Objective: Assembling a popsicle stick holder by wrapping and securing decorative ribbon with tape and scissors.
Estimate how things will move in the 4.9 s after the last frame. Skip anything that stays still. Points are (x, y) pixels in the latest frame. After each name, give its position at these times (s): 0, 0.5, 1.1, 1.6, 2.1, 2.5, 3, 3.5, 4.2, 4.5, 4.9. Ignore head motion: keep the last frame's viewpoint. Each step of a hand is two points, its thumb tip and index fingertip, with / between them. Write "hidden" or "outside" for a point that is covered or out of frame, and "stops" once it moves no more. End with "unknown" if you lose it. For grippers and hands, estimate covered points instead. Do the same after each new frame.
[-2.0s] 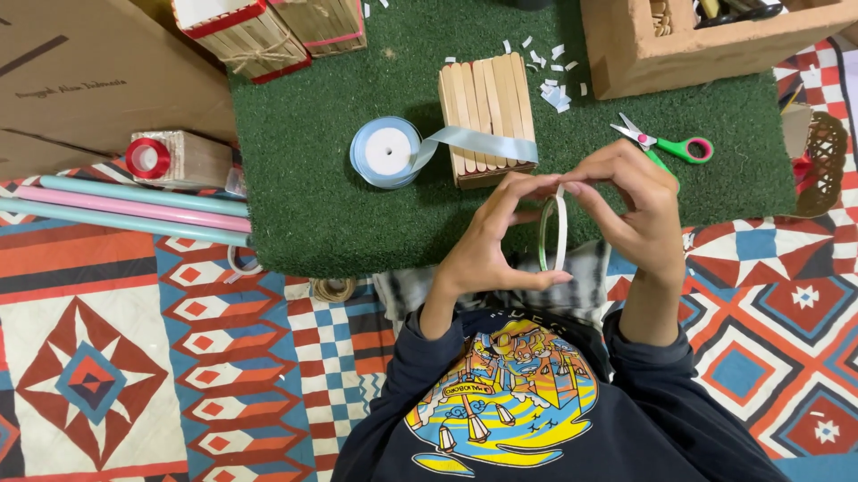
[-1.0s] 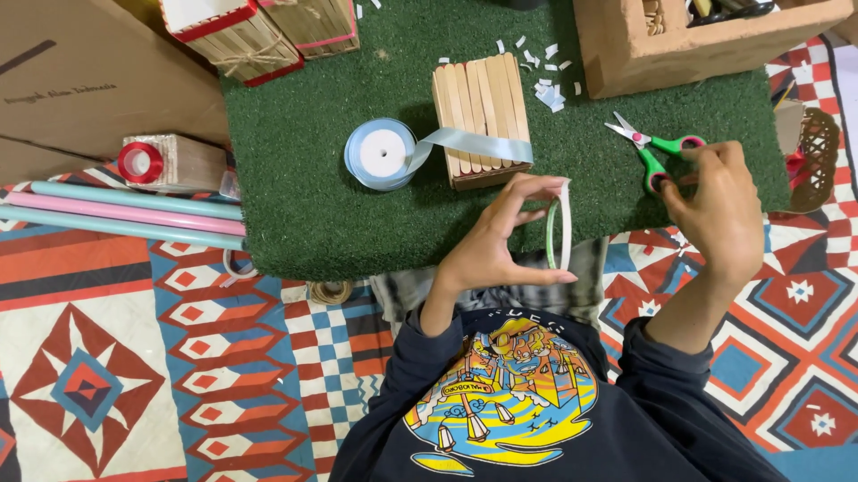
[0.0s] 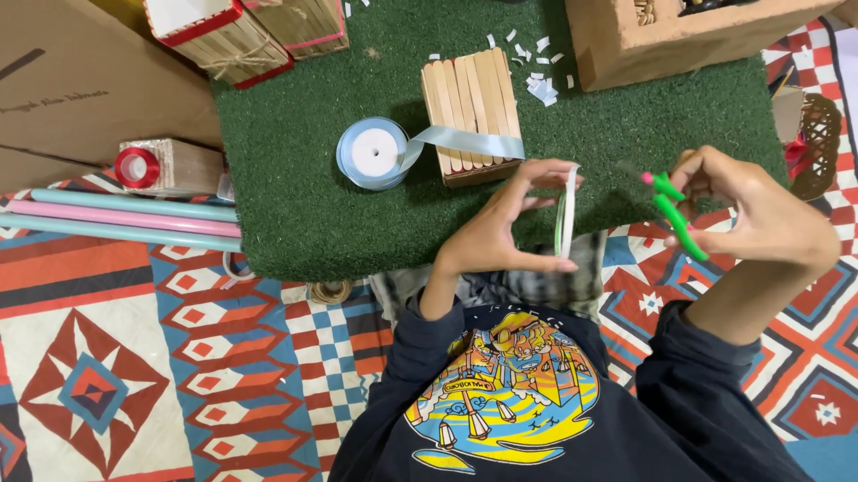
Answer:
thin white tape roll: (564, 221) (540, 237) (538, 238) (543, 242) (549, 244) (565, 249) (567, 252) (594, 263) (613, 150) (614, 157) (568, 173)
green and pink scissors: (662, 195) (619, 211) (614, 209) (620, 212) (637, 176) (637, 150) stops
left hand: (565, 273)/(571, 167) (546, 284)/(556, 188) (544, 287)/(555, 194) (546, 289)/(561, 194) (554, 286)/(540, 158) (559, 294)/(565, 170) (565, 296)/(581, 182) (595, 307)/(606, 166) (615, 180)/(608, 92) (619, 191)/(622, 105) (584, 205)/(577, 158)
right hand: (688, 240)/(677, 193) (663, 235)/(658, 219) (655, 232)/(658, 221) (660, 235)/(660, 222) (652, 228)/(688, 162) (650, 180)/(665, 159) (590, 190)/(594, 173) (618, 164)/(630, 165) (639, 150)/(673, 120) (643, 138)/(670, 116) (567, 132)/(587, 104)

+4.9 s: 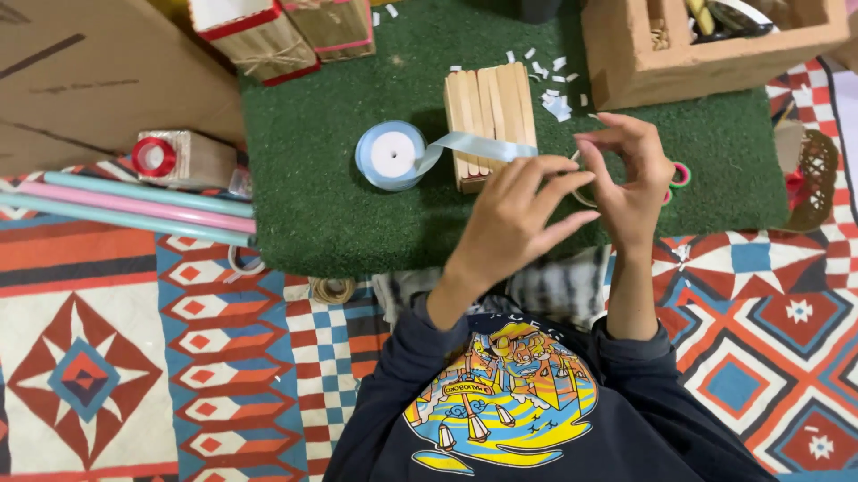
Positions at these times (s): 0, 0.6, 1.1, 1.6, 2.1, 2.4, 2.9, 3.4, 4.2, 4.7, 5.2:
light blue satin ribbon: (466, 142) (473, 161) (460, 172) (458, 174) (461, 175) (457, 179) (453, 186) (453, 185) (450, 181) (445, 188) (448, 177)
left hand: (592, 211)/(589, 164) (473, 166)/(452, 158) (457, 178)/(445, 172) (453, 181)/(445, 175) (442, 169)/(444, 181) (441, 184)/(443, 188) (439, 189)/(445, 190) (441, 188)/(445, 193) (445, 190)/(451, 190) (449, 204)/(457, 195) (467, 196)/(443, 146)
right hand: (579, 141)/(601, 115) (512, 159)/(514, 116) (480, 163)/(468, 140) (481, 168)/(463, 145) (480, 172)/(472, 162) (470, 165)/(466, 164) (461, 177)/(463, 172) (461, 176)/(465, 172) (458, 180)/(451, 165) (467, 190)/(443, 159) (462, 178)/(447, 151)

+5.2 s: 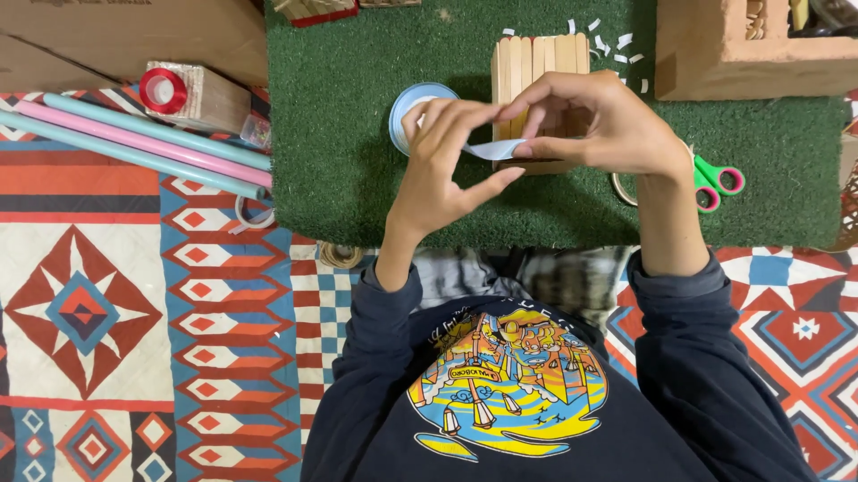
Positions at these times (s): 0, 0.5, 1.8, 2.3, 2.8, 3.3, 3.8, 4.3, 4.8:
left hand: (521, 174)/(504, 115) (506, 155)/(498, 152) (515, 161)/(503, 150) (514, 159)/(510, 143) (509, 158)/(503, 147) (501, 153)/(503, 151) (505, 158)/(504, 158) (504, 156)/(506, 155) (500, 155)/(504, 150)
right hand: (519, 153)/(508, 120) (523, 164)/(515, 113) (526, 155)/(523, 137) (514, 159)/(526, 126) (523, 150)/(525, 115) (527, 155)/(532, 152) (522, 156)/(524, 154) stops

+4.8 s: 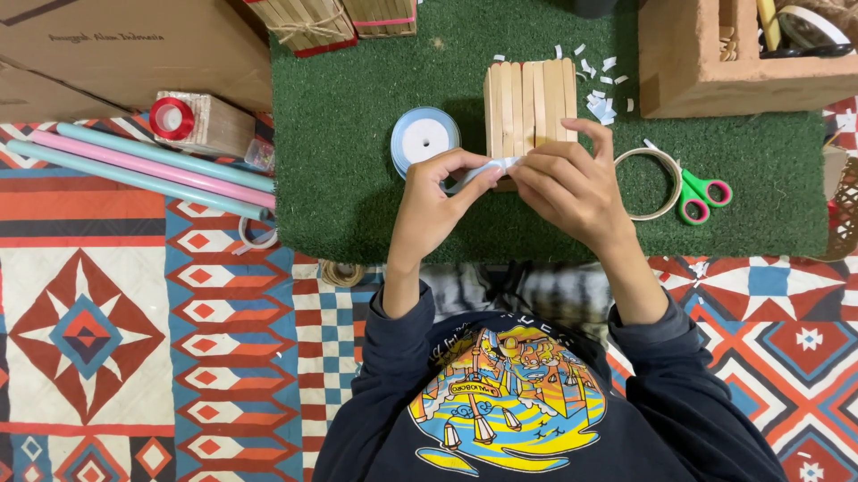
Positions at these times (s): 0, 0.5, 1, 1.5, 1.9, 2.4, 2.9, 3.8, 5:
light blue satin ribbon: (496, 165) (497, 164) (495, 163) (498, 165) (499, 165) (501, 166) (514, 162) (510, 163) (499, 166)
left hand: (495, 175)/(499, 169) (498, 170)/(501, 167) (499, 171)/(500, 168) (503, 171)/(504, 168) (503, 172)/(504, 169) (501, 175)/(504, 170) (508, 178)/(505, 157) (509, 174)/(510, 162) (486, 168)/(482, 164)
right hand: (516, 167)/(516, 170) (518, 161)/(521, 166) (517, 161)/(518, 164) (518, 165)/(517, 165) (521, 162)/(519, 163) (559, 141)/(554, 147) (629, 114)/(633, 107) (617, 108)/(619, 107) (533, 167)/(530, 153)

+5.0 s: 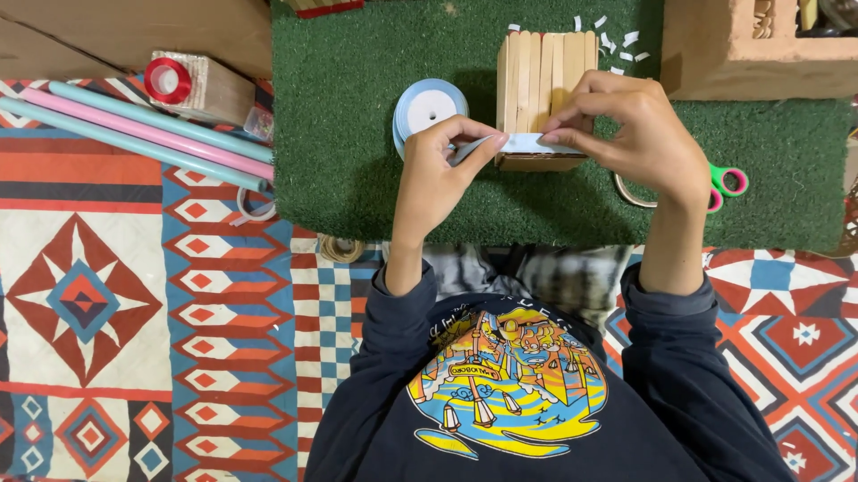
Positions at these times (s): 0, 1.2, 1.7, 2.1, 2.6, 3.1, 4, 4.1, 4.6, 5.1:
left hand: (502, 143)/(498, 139) (502, 147)/(494, 147) (501, 149)/(495, 149) (499, 149)/(496, 149) (497, 146)/(500, 143) (507, 142)/(499, 120) (522, 171)/(518, 90) (521, 169)/(521, 99) (519, 166)/(524, 112) (578, 195)/(578, 160)
right hand: (550, 144)/(549, 129) (545, 146)/(547, 129) (554, 156)/(528, 142) (549, 170)/(518, 145) (512, 174)/(508, 140) (513, 174)/(540, 127) (538, 167)/(596, 108) (528, 173)/(588, 111) (519, 171)/(565, 130) (557, 180)/(580, 147)

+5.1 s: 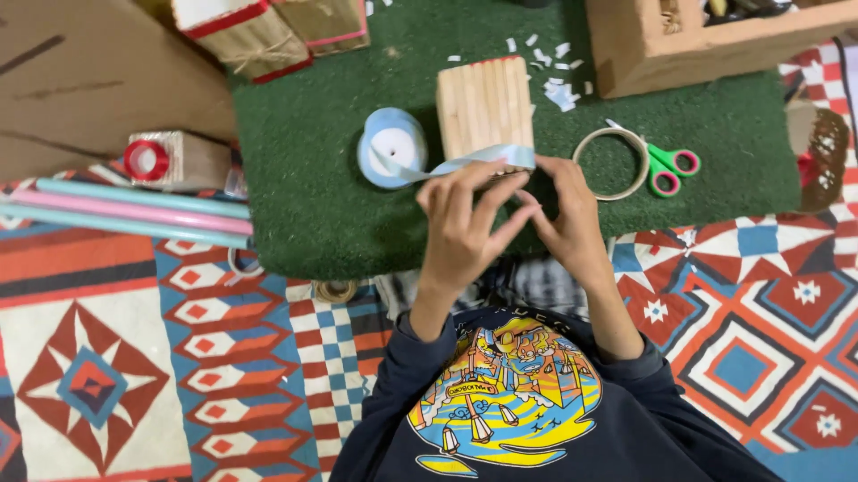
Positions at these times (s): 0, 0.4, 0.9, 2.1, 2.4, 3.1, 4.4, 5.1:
thin white tape roll: (611, 163) (611, 163) (610, 166) (593, 198) (590, 198) (583, 203) (583, 212) (591, 220)
green and pink scissors: (657, 158) (657, 158) (657, 158) (657, 158) (644, 162) (657, 207) (638, 202) (651, 146)
left hand: (535, 204)/(524, 173) (613, 222)/(615, 167) (614, 203)/(602, 132) (605, 242)/(611, 163) (602, 239)/(603, 159) (588, 249)/(596, 164) (583, 258)/(592, 156) (586, 268)/(603, 156)
right hand: (517, 193)/(530, 159) (636, 158)/(659, 148) (636, 160)/(644, 149) (658, 178)/(657, 161) (662, 192)/(675, 172) (671, 242)/(676, 215) (668, 237)/(676, 201) (628, 174)/(631, 158)

